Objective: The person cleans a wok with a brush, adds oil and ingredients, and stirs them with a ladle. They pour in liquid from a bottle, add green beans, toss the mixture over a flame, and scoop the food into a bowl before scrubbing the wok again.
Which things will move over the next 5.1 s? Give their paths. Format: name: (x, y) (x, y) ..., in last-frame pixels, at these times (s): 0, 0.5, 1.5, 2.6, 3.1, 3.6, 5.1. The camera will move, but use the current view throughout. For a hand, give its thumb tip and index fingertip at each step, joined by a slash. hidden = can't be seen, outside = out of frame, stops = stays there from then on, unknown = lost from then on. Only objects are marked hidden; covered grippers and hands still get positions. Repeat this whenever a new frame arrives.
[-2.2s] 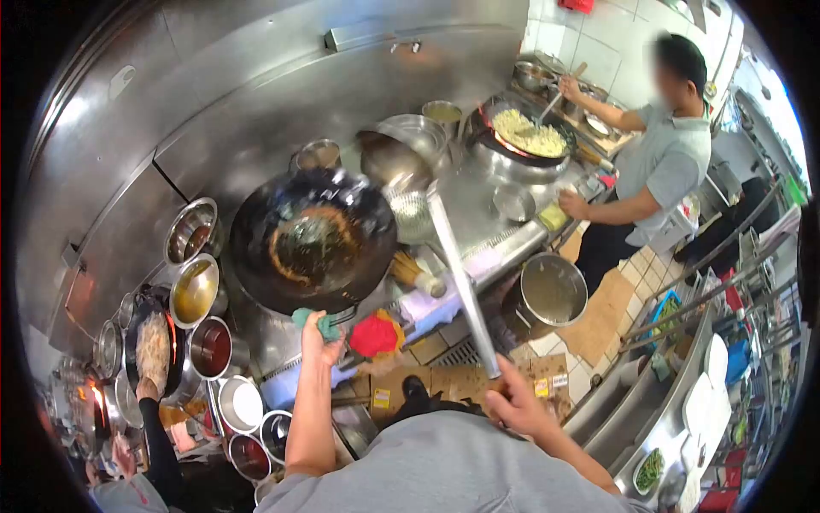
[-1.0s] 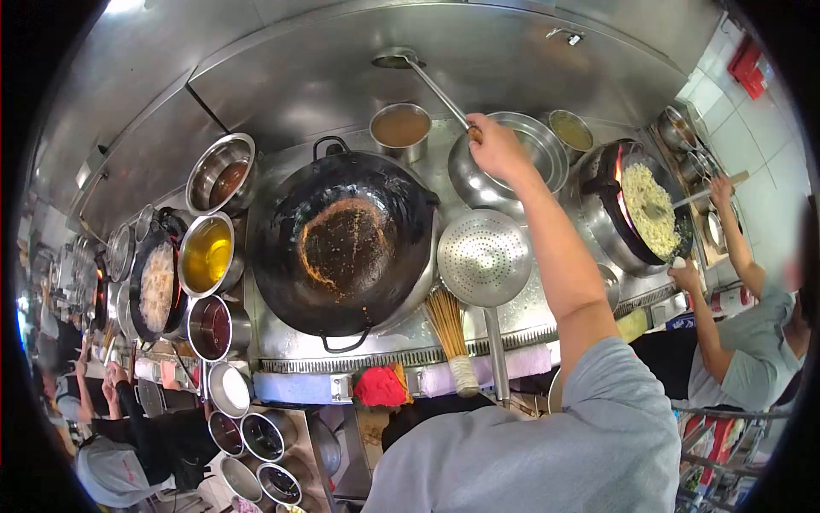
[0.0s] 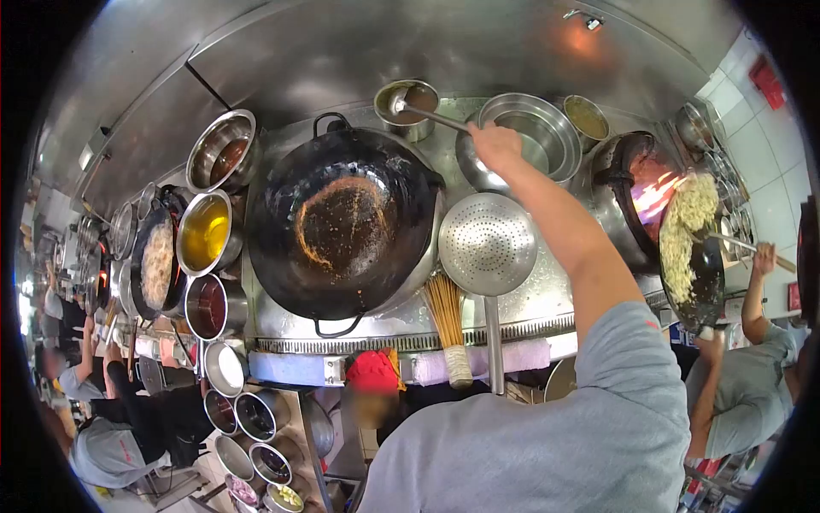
long steel ladle with wooden grip: (436, 117) (440, 120) (531, 170) (456, 281) (533, 165) (524, 224) (234, 312)
small green cloth: hidden (343, 434) (369, 371) stops
left hand: (379, 469)/(367, 463) (358, 430)/(333, 421) (351, 332)/(347, 326) (319, 377)/(319, 368) (341, 456)/(345, 459) (340, 339)/(339, 330) (182, 250)/(190, 258)
right hand: (483, 143)/(478, 132) (468, 145)/(477, 143) (551, 175)/(557, 179) (485, 377)/(493, 344) (542, 177)/(543, 180) (578, 241)/(581, 243) (459, 366)/(475, 336)

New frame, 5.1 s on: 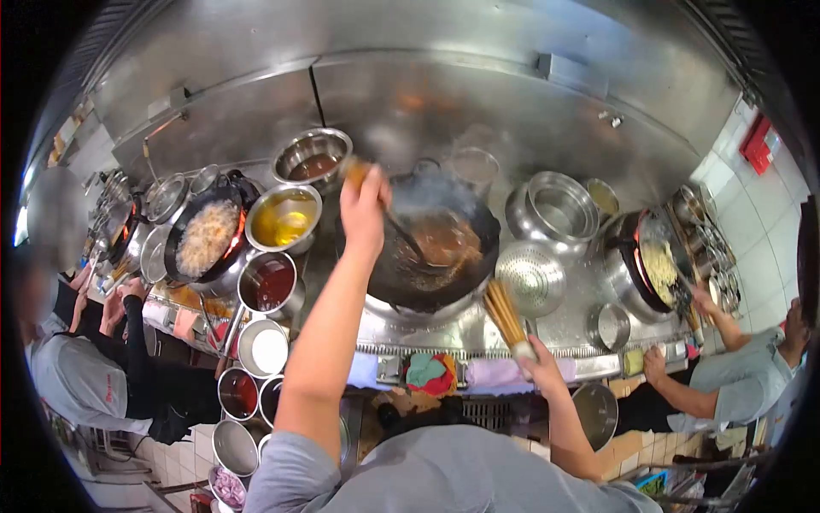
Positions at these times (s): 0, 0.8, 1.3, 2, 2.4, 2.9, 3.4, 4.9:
long steel ladle with wooden grip: (402, 235) (368, 250) (412, 270) (520, 281) (630, 374) (586, 314) (495, 323) (495, 323)
bamboo wok brush: (509, 323) (440, 241) (480, 191) (584, 296) (631, 336) (572, 259) (385, 237) (415, 277)
left hand: (383, 172)/(382, 182) (361, 211)/(362, 229) (381, 336)/(365, 347) (430, 362)/(432, 342) (582, 402)/(582, 396) (529, 378)/(529, 368) (421, 313)/(416, 308) (417, 312)/(407, 311)
right hand: (519, 353)/(527, 335) (469, 246)/(460, 238) (514, 224)/(513, 201) (588, 337)/(601, 310) (607, 373)/(627, 361) (568, 318)/(577, 296) (406, 256)/(407, 249) (435, 281)/(436, 271)

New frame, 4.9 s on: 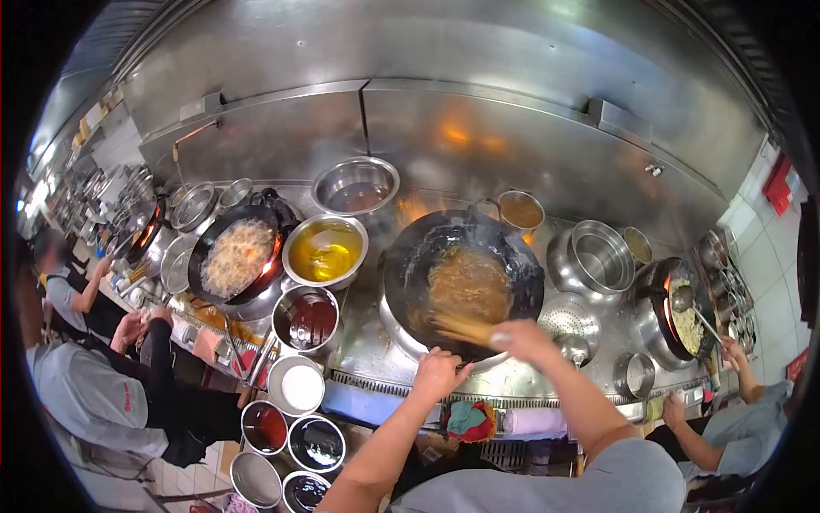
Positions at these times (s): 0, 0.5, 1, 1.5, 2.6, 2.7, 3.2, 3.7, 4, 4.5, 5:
large black wok: (464, 285) (462, 282) (461, 283) (459, 284) (459, 283) (460, 282) (458, 287) (456, 323) (452, 304) (443, 282) (415, 297)
bamboo wok brush: (470, 331) (509, 297) (444, 256) (488, 256) (449, 269) (446, 299) (581, 325) (586, 350) (585, 352) (568, 369) (532, 389)
left hand: (469, 365)/(458, 363) (469, 362)/(454, 364) (466, 363)/(453, 364) (466, 364)/(449, 365) (464, 364)/(448, 364) (465, 362)/(450, 362) (466, 375)/(452, 374) (470, 410)/(446, 411) (468, 394)/(441, 398) (471, 356)/(449, 373) (456, 362)/(451, 382)
right hand: (491, 336)/(490, 325) (518, 311)/(520, 304) (455, 279)/(457, 271) (501, 279)/(504, 271) (470, 292)/(471, 289) (476, 319)/(478, 313) (590, 346)/(593, 334) (597, 373)/(598, 364) (596, 376)/(597, 365) (584, 399)/(585, 385) (558, 423)/(561, 408)

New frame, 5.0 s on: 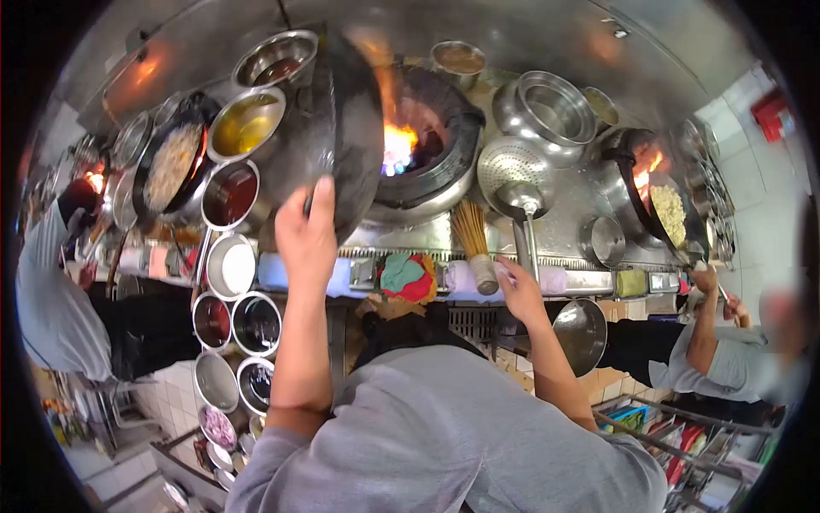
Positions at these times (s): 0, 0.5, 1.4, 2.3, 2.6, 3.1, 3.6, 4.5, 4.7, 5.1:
large black wok: (323, 141) (412, 152) (392, 126) (387, 127) (399, 125) (449, 161) (421, 142) (365, 128) stops
long steel ladle with wooden grip: (530, 244) (572, 187) (574, 116) (423, 179) (415, 168) (551, 247) (535, 265) stops
bamboo wok brush: (475, 246) (475, 246) (475, 246) (475, 246) (475, 246) (475, 246) (480, 238) (355, 125) (359, 162) (382, 172)
left hand: (327, 178)/(329, 205) (434, 244)/(410, 248) (412, 203)/(402, 199) (410, 204)/(394, 205) (408, 205)/(394, 206) (415, 214)/(390, 204) (406, 209)/(397, 206) stops
right hand: (505, 278)/(508, 261) (563, 247)/(568, 245) (606, 129)/(597, 123) (469, 226)/(453, 218) (439, 197)/(427, 196) (549, 327)/(564, 301) (475, 271)/(483, 261) (372, 136)/(377, 128) (381, 155)/(378, 146) (410, 168)/(407, 155)

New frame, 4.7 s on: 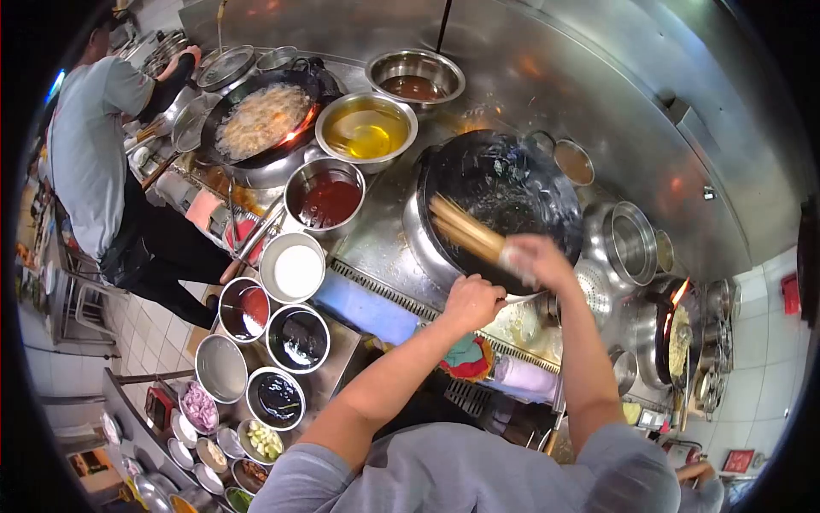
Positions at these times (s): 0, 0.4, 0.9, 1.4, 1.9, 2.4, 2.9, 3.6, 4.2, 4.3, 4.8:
large black wok: (500, 213) (501, 212) (500, 213) (502, 211) (496, 234) (493, 234) (487, 188) (512, 234) (505, 215) stops
bamboo wok brush: (477, 236) (489, 254) (531, 251) (526, 268) (626, 293) (625, 314) (623, 336) (675, 233) (481, 208) (476, 240) (502, 240)
left hand: (502, 302)/(499, 295) (507, 303)/(498, 297) (507, 304)/(494, 300) (506, 300)/(495, 297) (487, 340)/(472, 336) (494, 330)/(463, 327) (492, 285)/(468, 302) (526, 329)/(506, 326) (507, 303)/(503, 295) stops
right hand: (510, 247)/(506, 235) (525, 269)/(523, 253) (553, 264)/(556, 252) (557, 282)/(559, 270) (632, 316)/(634, 309) (634, 363)/(640, 347) (632, 382)/(637, 367) (673, 309)/(696, 276) (509, 240)/(517, 224) (514, 267)/(515, 246) (534, 254)/(538, 240)

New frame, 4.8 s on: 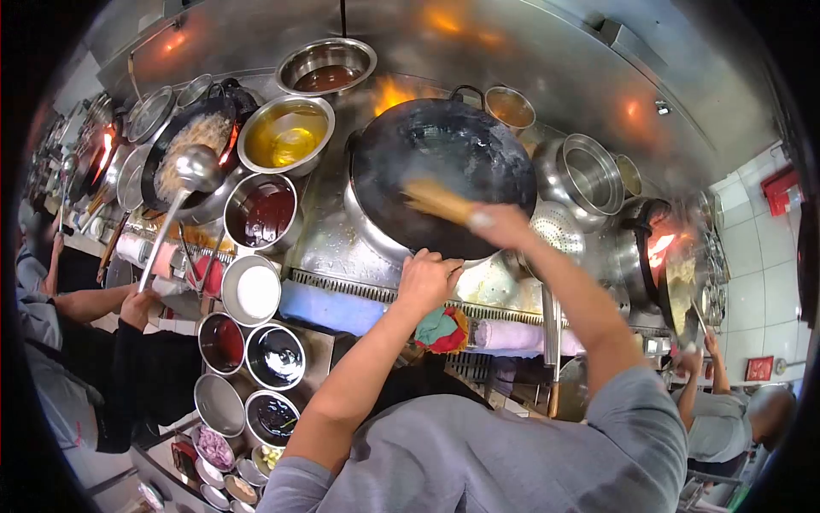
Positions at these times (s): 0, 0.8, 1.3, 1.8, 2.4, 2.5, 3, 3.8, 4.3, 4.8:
long steel ladle with wooden grip: (557, 333) (557, 333) (557, 333) (557, 333) (593, 235) (563, 215) (319, 153) (518, 232) (505, 226) (497, 230)
bamboo wok brush: (446, 205) (606, 213) (515, 305) stops
left hand: (457, 269)/(458, 260) (464, 272)/(463, 262) (446, 354)/(434, 352) (400, 345)/(388, 343) (382, 388)/(379, 394) (372, 396)/(370, 401) (347, 424)/(350, 425) (358, 407)/(358, 411) (393, 407)/(390, 409) (407, 482)/(409, 485)
right hand: (481, 212)/(483, 196) (607, 255)/(618, 237) (538, 347)/(539, 328) (560, 385)/(565, 380) (591, 323)/(598, 301) (568, 318)/(578, 285) (338, 223)/(339, 210) (537, 301)/(530, 283) (530, 312)/(535, 281) (443, 385)/(444, 361)

